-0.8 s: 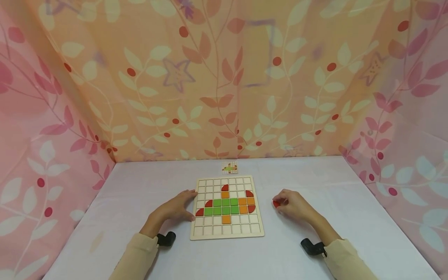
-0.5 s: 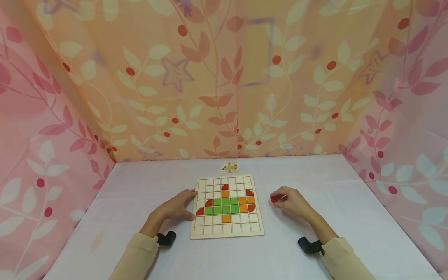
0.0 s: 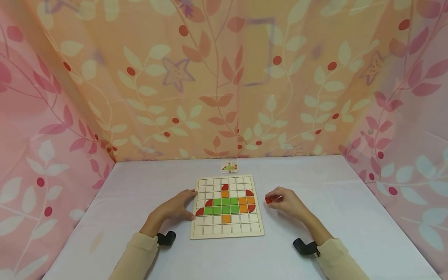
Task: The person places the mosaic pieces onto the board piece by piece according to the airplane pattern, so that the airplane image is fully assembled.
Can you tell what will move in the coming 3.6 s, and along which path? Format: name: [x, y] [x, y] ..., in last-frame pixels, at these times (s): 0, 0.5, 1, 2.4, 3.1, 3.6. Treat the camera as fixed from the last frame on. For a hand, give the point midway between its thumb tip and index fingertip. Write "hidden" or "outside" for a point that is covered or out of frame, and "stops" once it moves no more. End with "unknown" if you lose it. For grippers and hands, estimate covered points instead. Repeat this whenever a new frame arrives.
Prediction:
red quarter-circle mosaic piece: [270, 200] [258, 200] [244, 207] [227, 227] stops
right hand: [266, 202] [256, 203] [241, 211] [223, 234] stops

